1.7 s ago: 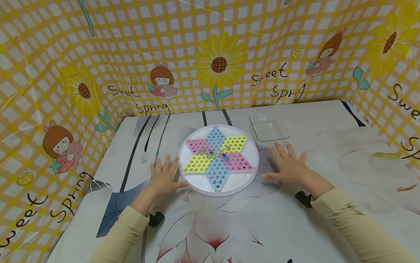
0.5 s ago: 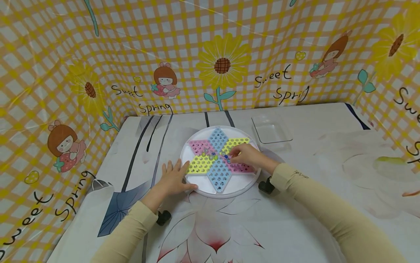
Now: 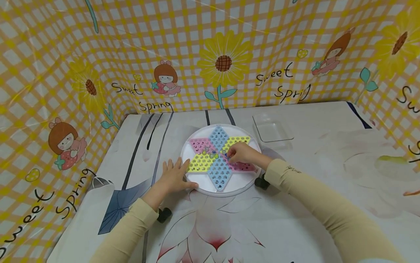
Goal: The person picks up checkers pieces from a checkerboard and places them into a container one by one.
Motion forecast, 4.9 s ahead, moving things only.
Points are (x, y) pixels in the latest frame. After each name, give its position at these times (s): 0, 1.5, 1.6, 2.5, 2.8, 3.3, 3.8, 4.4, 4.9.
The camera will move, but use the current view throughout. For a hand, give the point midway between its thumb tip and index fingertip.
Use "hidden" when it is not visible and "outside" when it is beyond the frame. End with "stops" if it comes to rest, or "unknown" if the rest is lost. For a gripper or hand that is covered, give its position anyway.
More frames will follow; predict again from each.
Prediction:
light blue glass marble: (227, 156) (237, 142) (239, 140) (264, 121) (271, 121) (262, 140) stops
right hand: (240, 160) (247, 143) (248, 140) (271, 122) (279, 121) (283, 122) (267, 124) (246, 136) (241, 143)

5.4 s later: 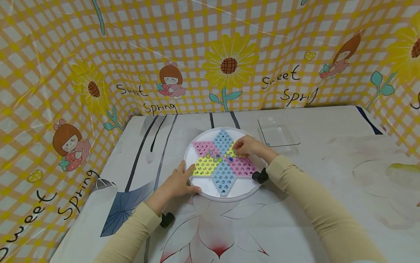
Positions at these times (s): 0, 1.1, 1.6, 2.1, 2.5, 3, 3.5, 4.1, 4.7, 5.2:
clear glass marble: (236, 151) (237, 148) (242, 141) (257, 132) (271, 129) (280, 132) (272, 144) (272, 144) (272, 144) hidden
right hand: (246, 152) (247, 149) (251, 142) (266, 134) (278, 130) (286, 132) (287, 131) (267, 134) (243, 150) (243, 159)

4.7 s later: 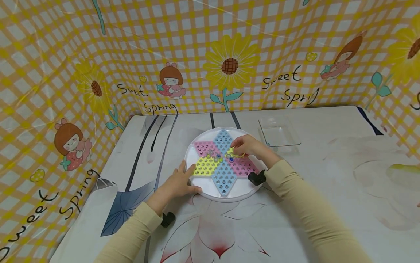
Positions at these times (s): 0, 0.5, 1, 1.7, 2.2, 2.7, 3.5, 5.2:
dark blue glass marble: (232, 159) (232, 159) (232, 159) (231, 159) (232, 158) (234, 155) (245, 144) (281, 135)
right hand: (244, 150) (243, 159) (244, 160) (243, 161) (244, 160) (245, 157) (255, 145) (293, 135)

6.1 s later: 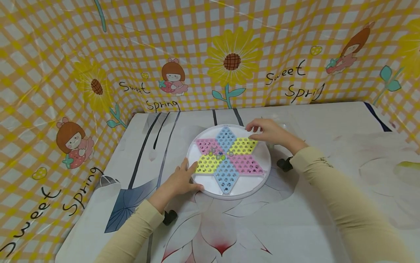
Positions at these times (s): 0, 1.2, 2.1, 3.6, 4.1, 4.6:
clear glass marble: (231, 153) (231, 153) (231, 151) (237, 135) (254, 126) (272, 120)
right hand: (259, 134) (241, 153) (242, 155) (247, 137) (263, 128) (281, 122)

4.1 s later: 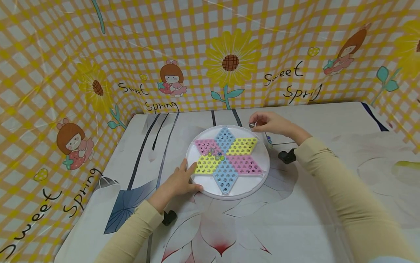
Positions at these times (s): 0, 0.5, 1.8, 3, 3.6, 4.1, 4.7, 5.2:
clear glass marble: (252, 126) (270, 120) (269, 133) (269, 133) (269, 133) (269, 133) hidden hidden
right hand: (261, 128) (279, 122) (279, 123) (233, 145) (231, 153) (231, 155) (233, 158) (234, 159)

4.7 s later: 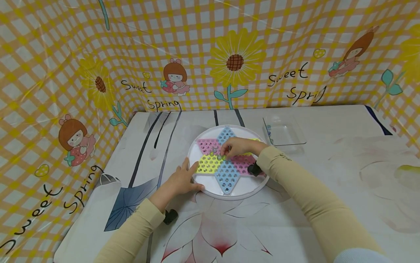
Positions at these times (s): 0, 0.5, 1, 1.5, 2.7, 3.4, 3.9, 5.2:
yellow-green glass marble: (224, 158) (225, 158) (225, 155) (224, 152) (248, 134) (274, 129) (284, 132) hidden
right hand: (236, 158) (237, 159) (237, 157) (235, 154) (258, 137) (283, 131) (292, 133) (261, 129)

